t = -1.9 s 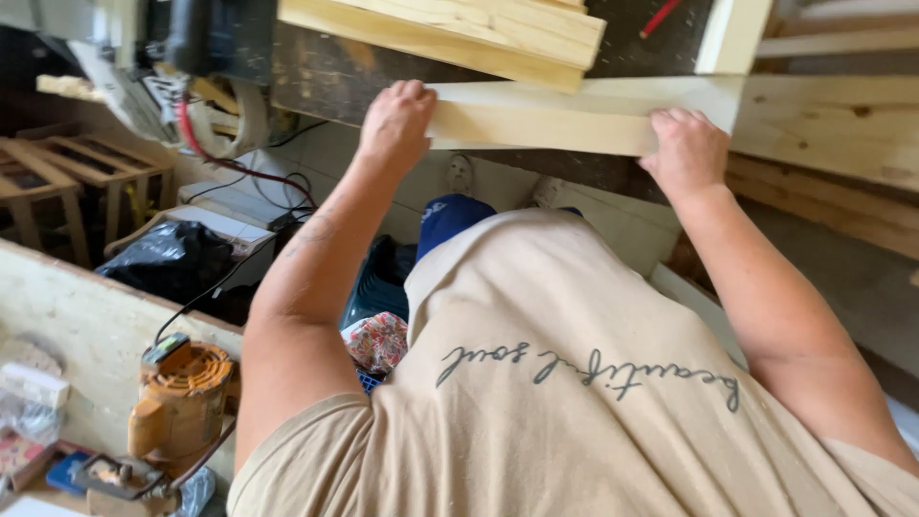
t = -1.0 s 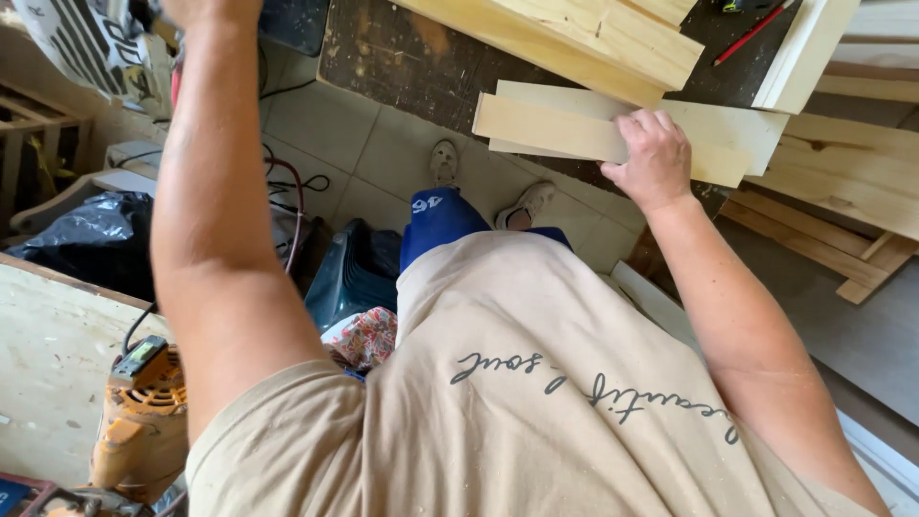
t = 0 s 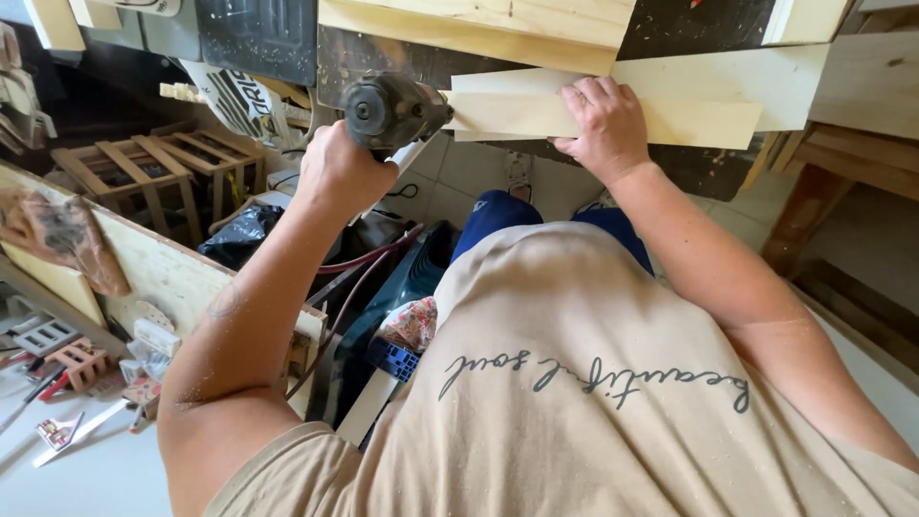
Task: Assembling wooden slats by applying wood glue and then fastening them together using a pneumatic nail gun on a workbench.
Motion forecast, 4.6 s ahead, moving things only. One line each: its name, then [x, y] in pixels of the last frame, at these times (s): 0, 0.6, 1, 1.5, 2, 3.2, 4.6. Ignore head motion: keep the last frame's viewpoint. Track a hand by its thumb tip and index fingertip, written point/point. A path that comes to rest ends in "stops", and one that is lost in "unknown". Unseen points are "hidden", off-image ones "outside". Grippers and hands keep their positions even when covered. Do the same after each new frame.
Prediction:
pneumatic nail gun: [391, 115] [542, 122] [716, 108] [633, 128] [582, 103] [330, 163] [624, 113]
pine slat with a dark knot: [600, 119] [618, 114] [603, 117] [650, 122] [623, 107] [571, 100] [593, 105]
left hand: [378, 173]/[367, 169] [516, 180]/[512, 161] [642, 157]/[634, 153] [592, 167]/[582, 159] [539, 155]/[531, 143] [349, 216]/[349, 195] [563, 159]/[560, 159]
right hand: [555, 140]/[565, 91] [698, 146]/[714, 101] [694, 145]/[708, 99] [674, 150]/[702, 95] [648, 145]/[665, 95] [632, 138]/[635, 86] [687, 166]/[733, 78]

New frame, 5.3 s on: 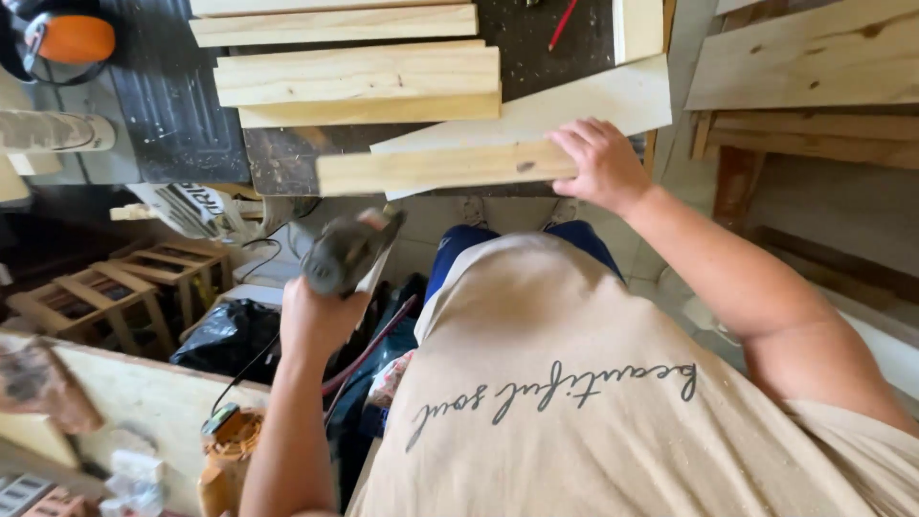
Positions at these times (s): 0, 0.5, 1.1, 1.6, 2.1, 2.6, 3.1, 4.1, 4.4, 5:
pneumatic nail gun: [349, 253] [322, 268] [341, 255] [350, 265] [367, 284] [370, 286] [367, 291] [362, 296] [363, 290] [367, 287]
pine slat with a dark knot: [452, 167] [328, 19] [458, 5] stops
pine slat with wavy grain: [639, 30] [639, 30] outside [445, 150] [459, 140] [462, 139] [404, 166] [407, 155] [404, 155] [414, 153]
left hand: [347, 298]/[330, 315] [332, 310]/[329, 309] [355, 290]/[349, 292] [365, 315]/[368, 300] [382, 333]/[383, 321] [383, 333]/[385, 323] [388, 328]/[378, 321] [377, 327]/[373, 330] [374, 324]/[372, 327] [381, 316]/[373, 313]
right hand: [550, 185]/[549, 140] [434, 49]/outside outside [566, 142]/[553, 98] [602, 117]/[594, 71] [603, 117]/[594, 70] [473, 166]/[452, 125] [442, 148]/[432, 112] [426, 153]/[419, 118] [512, 159]/[488, 109]

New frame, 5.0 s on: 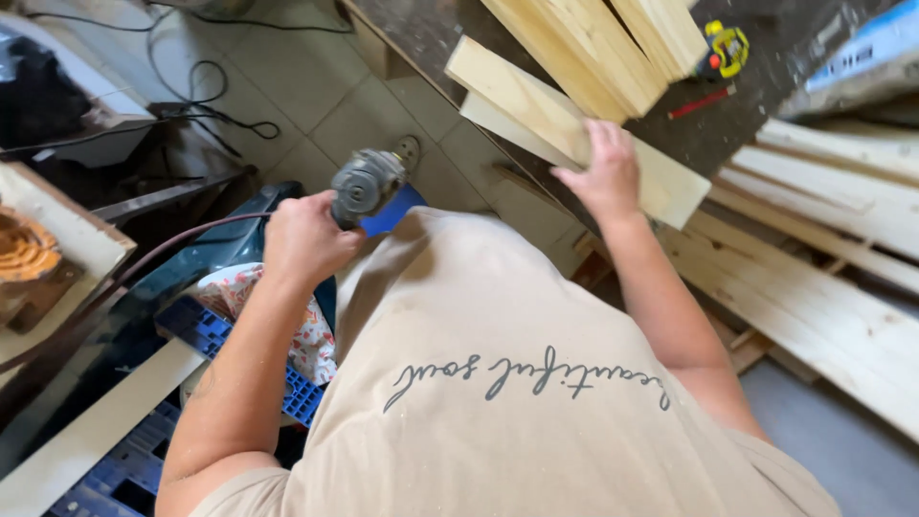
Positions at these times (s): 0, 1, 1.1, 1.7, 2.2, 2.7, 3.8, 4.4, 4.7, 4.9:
pneumatic nail gun: [365, 187] [440, 125] [463, 88] [532, 96] [612, 150] [672, 204] [415, 146] [513, 65] [645, 124] [647, 119]
pine slat with wavy grain: [531, 106] [569, 135] [570, 134] [578, 145] [607, 169] [617, 171] [542, 141] [576, 145] [558, 119] [560, 124]
left hand: [363, 228]/[347, 218] [416, 182]/[385, 172] [431, 152]/[403, 139] [490, 149]/[460, 133] [553, 188]/[542, 186] [618, 219]/[611, 212] [405, 201]/[388, 206] [476, 127]/[464, 102] [586, 152]/[583, 151] [593, 150]/[593, 153]
right hand: [560, 175]/[584, 122] [607, 204]/[640, 163] [610, 199]/[639, 161] [604, 202]/[633, 164] [603, 218]/[649, 172] [602, 237]/[661, 190] [587, 208]/[609, 171] [607, 191]/[633, 158] [607, 171]/[631, 133] [605, 170]/[628, 133]

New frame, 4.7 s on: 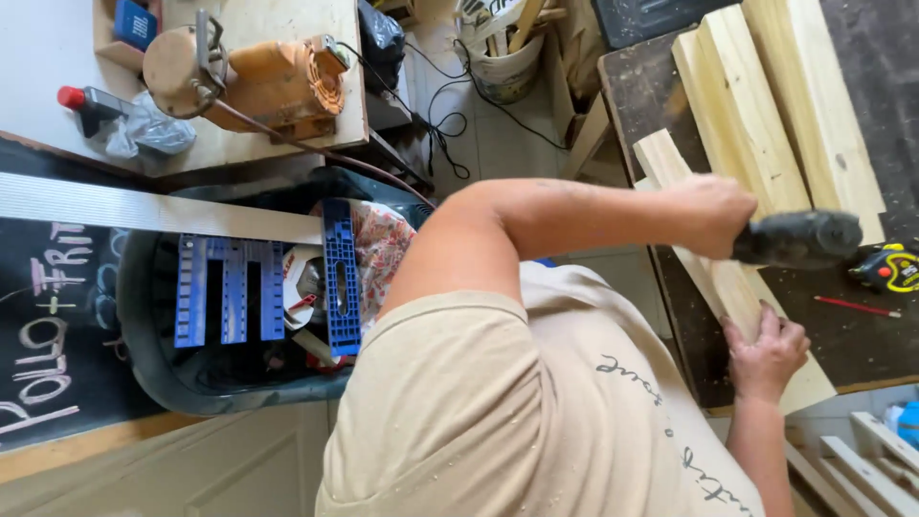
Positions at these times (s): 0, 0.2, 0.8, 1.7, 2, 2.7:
pneumatic nail gun: [793, 240] [794, 244] [844, 316] [565, 159] [626, 100] [598, 68]
pine slat with wavy grain: [707, 241] [706, 246] [708, 233] [712, 218] stops
left hand: [728, 238]/[725, 240] [733, 247]/[731, 251] [772, 310]/[778, 311] [546, 191]/[528, 181] [602, 143]/[598, 107] [382, 118]/[370, 71]
right hand: [724, 319]/[765, 303] [723, 317]/[762, 302] [733, 391]/[809, 385] [698, 303]/[720, 299] [604, 175]/[614, 154] [575, 81]/[577, 92]

